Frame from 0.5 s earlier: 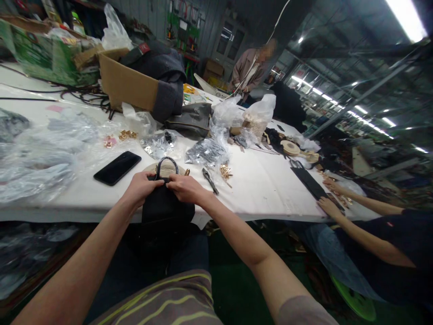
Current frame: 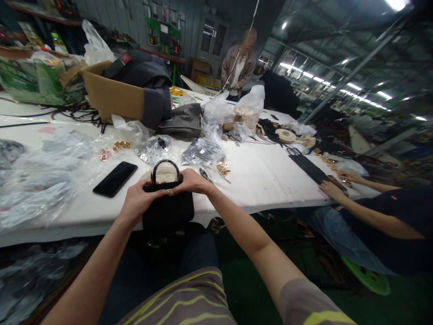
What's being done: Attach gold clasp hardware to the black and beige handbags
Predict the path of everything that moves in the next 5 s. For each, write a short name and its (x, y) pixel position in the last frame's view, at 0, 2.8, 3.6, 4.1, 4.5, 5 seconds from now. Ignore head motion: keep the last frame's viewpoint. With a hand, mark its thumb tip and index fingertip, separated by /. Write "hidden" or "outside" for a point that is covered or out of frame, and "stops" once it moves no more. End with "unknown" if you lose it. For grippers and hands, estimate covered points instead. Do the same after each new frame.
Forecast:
black and beige handbag panel: (168, 208) (167, 209) (170, 206) (163, 215) stops
small gold clasp piece: hidden (229, 171) (203, 175) (158, 196) (160, 195) (155, 203)
left hand: (168, 190)/(161, 183) (161, 189)/(155, 188) (155, 185)/(152, 186) (150, 186)/(151, 193) (149, 190)/(146, 189) (146, 190)/(146, 190)
right hand: (170, 195)/(174, 186) (230, 170)/(228, 171) (203, 178)/(203, 176) (155, 198)/(159, 197) (163, 196)/(162, 192) (154, 206)/(156, 198)

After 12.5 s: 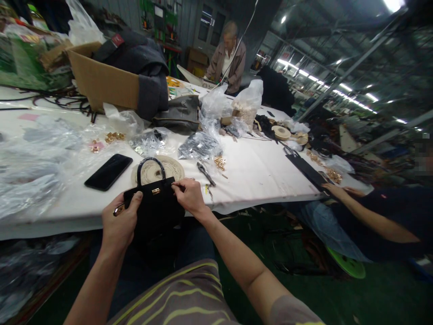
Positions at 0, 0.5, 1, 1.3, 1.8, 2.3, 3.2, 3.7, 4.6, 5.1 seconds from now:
black and beige handbag panel: (156, 213) (158, 213) (158, 213) (157, 213) (160, 214) (158, 218) (155, 219) (152, 223) (154, 219) (158, 221)
right hand: (173, 186)/(170, 185) (174, 186)/(171, 187) (174, 185)/(172, 187) (173, 185)/(171, 186) (171, 186)/(169, 188) (174, 194)/(193, 177) (169, 192)/(171, 184) (162, 193)/(163, 189) (120, 219)/(144, 193) (186, 185)/(190, 176)

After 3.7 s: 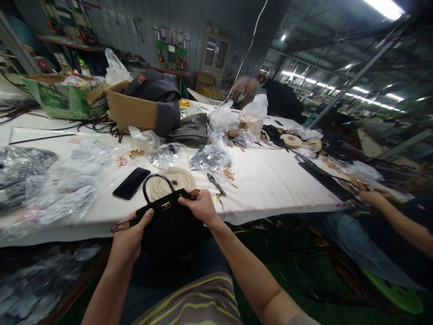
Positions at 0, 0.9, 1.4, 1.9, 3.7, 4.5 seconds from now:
black and beige handbag panel: (169, 227) (172, 221) (176, 221) (175, 222) (179, 206) (181, 208)
left hand: (155, 209)/(153, 206) (133, 211)/(165, 197) (153, 194)/(139, 174) (155, 233)/(155, 204) (164, 182)/(157, 186) (166, 187)/(165, 181)
right hand: (177, 200)/(178, 196) (144, 222)/(164, 199) (200, 191)/(203, 183) (197, 198)/(194, 195) unknown

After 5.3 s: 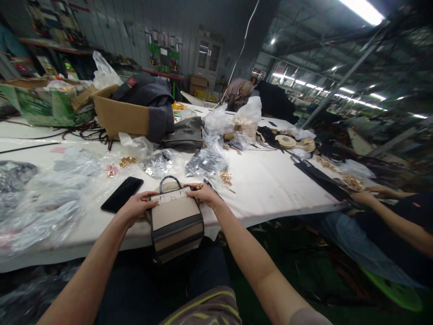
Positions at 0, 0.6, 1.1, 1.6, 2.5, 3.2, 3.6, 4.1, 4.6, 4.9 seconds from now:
left hand: (163, 202)/(159, 195) (161, 203)/(159, 196) (158, 198)/(157, 187) (172, 204)/(172, 199) (168, 208)/(173, 205) stops
right hand: (186, 194)/(183, 187) (187, 195)/(188, 195) (187, 194)/(188, 192) (189, 194)/(188, 191) (187, 194)/(189, 193) (185, 195)/(190, 183) (189, 197)/(196, 182) (208, 174)/(207, 173) (176, 167)/(173, 168) (168, 172)/(165, 168)

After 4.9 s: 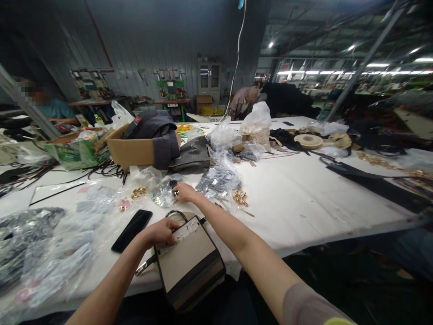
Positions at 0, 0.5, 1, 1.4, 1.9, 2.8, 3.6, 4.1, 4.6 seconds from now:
small silver backing plate: hidden hidden (181, 187) (177, 235) stops
right hand: (176, 200)/(173, 196) (172, 196)/(171, 193) (181, 189)/(179, 186) (181, 236)/(177, 239) (182, 234)/(178, 237) (182, 237)/(179, 240) (182, 234)/(181, 237) (184, 234)/(179, 237) (182, 235)/(177, 236)

